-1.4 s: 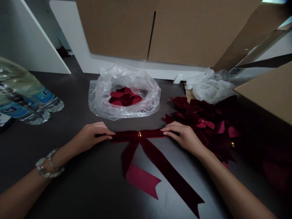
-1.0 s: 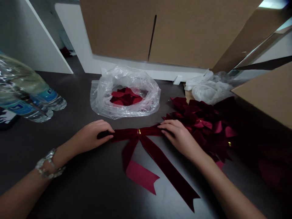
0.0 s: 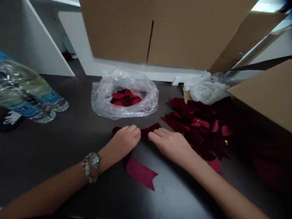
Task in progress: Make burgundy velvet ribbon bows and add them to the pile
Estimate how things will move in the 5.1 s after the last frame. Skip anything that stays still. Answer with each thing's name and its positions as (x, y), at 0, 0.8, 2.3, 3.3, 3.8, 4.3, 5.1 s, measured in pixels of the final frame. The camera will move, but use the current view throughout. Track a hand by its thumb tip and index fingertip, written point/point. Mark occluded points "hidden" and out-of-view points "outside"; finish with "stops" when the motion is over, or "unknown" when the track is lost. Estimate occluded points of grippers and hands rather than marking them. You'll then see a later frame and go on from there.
burgundy velvet ribbon bow: (142, 135) (137, 134) (133, 138) (131, 140) (132, 138) (137, 141) (143, 124)
left hand: (138, 137)/(137, 140) (128, 150)/(129, 154) (131, 141)/(134, 136) (130, 140)/(132, 139) (132, 143)/(131, 135) (127, 143)/(124, 135) (121, 128)/(122, 120)
right hand: (153, 139)/(152, 141) (141, 136)/(138, 137) (139, 142)/(136, 140) (136, 142)/(134, 141) (140, 143)/(132, 141) (146, 141)/(150, 137) (164, 116)/(165, 115)

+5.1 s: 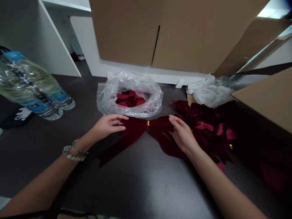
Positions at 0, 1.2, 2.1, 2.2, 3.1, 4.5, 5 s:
burgundy velvet ribbon bow: (148, 125) (142, 122) (144, 122) (144, 123) (145, 122) (145, 122) (144, 134)
left hand: (126, 128)/(127, 120) (122, 117)/(120, 115) (122, 120)/(123, 115) (122, 119)/(123, 115) (123, 120)/(123, 115) (123, 122)/(123, 114) (126, 123)/(123, 121)
right hand: (169, 118)/(169, 117) (164, 123)/(163, 113) (166, 122)/(166, 112) (166, 122)/(165, 112) (167, 122)/(166, 112) (169, 118)/(167, 115) (160, 127)/(156, 122)

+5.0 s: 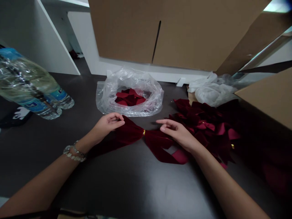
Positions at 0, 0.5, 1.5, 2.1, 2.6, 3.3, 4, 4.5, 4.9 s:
burgundy velvet ribbon bow: (144, 133) (144, 133) (138, 136) (137, 137) (137, 135) (132, 137) (134, 134) (127, 132) (126, 132)
short burgundy ribbon strip: hidden hidden hidden hidden hidden hidden (129, 99) (134, 114) (132, 124)
left hand: (125, 122)/(122, 121) (126, 124)/(122, 122) (138, 139)/(142, 129) (138, 138)/(140, 137) (129, 139)/(139, 133) (139, 142)/(141, 134) (137, 137)/(140, 132) (136, 138)/(138, 123) (131, 123)/(133, 124)
right hand: (161, 126)/(156, 122) (156, 131)/(152, 130) (142, 138)/(138, 131) (140, 139)/(141, 141) (146, 141)/(141, 138) (143, 144)/(137, 141) (132, 99)/(131, 100) (140, 113)/(140, 108) (137, 132)/(134, 125)

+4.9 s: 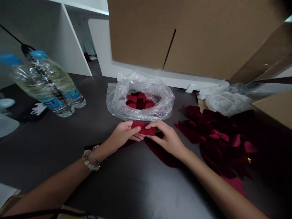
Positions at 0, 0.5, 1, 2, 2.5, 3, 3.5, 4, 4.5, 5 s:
short burgundy ribbon strip: (143, 128) (139, 128) (139, 126) (138, 125) (138, 124) (137, 124) (139, 123) stops
left hand: (143, 127)/(144, 128) (144, 133)/(144, 125) (140, 125)/(140, 124) (140, 125)/(139, 123) (139, 124)/(138, 122) (138, 123)/(137, 122) (138, 122)/(140, 120) (135, 121)/(136, 122) (134, 120)/(135, 122) (140, 124)/(141, 123)
right hand: (148, 136)/(146, 130) (147, 133)/(148, 132) (146, 131)/(151, 133) (147, 130)/(150, 126) (146, 131)/(146, 127) (146, 131)/(145, 126) (147, 129)/(147, 125) (149, 127)/(148, 124) (149, 127)/(149, 124) (147, 127)/(146, 126)

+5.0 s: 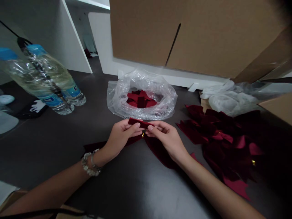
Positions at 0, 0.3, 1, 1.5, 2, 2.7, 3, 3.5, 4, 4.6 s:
burgundy velvet ribbon bow: (143, 136) (143, 136) (143, 136) (143, 136) (143, 136) (143, 136) (142, 135) (143, 138) (143, 138) (151, 143)
short burgundy ribbon strip: (141, 123) (142, 124) (141, 124) (144, 125) (143, 135) (143, 134) (142, 134) (143, 137) (144, 138) (150, 141)
left hand: (141, 124)/(142, 122) (138, 121)/(142, 124) (134, 117)/(139, 122) (135, 122)/(137, 119) (138, 144)/(143, 148) (139, 143)/(144, 145) (139, 144)/(141, 144) (140, 151)/(142, 143) (140, 147)/(143, 141) (150, 142)/(148, 140)
right hand: (148, 127)/(147, 125) (148, 128)/(147, 126) (147, 127)/(146, 126) (152, 126)/(152, 126) (146, 126)/(145, 128) (145, 125)/(145, 127) (143, 129)/(143, 129) (147, 134)/(147, 138) (143, 135)/(151, 141) (151, 140)/(150, 148)

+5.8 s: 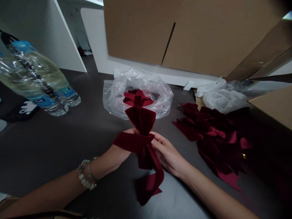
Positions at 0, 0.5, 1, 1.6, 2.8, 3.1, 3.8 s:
burgundy velvet ribbon bow: (144, 139) (139, 131) (142, 137) (144, 146) (72, 115) (69, 113) (67, 114)
short burgundy ribbon strip: (144, 136) (136, 129) (140, 136) (144, 143) hidden hidden hidden
left hand: (147, 140)/(146, 134) (139, 131)/(137, 126) (143, 136)/(148, 132) (146, 144)/(146, 132) (70, 114)/(73, 118) (67, 111)/(68, 117) (66, 112)/(65, 116)
right hand: (149, 138)/(144, 135) (155, 139)/(152, 135) (180, 120)/(189, 112) (146, 153)/(150, 145) outside outside outside

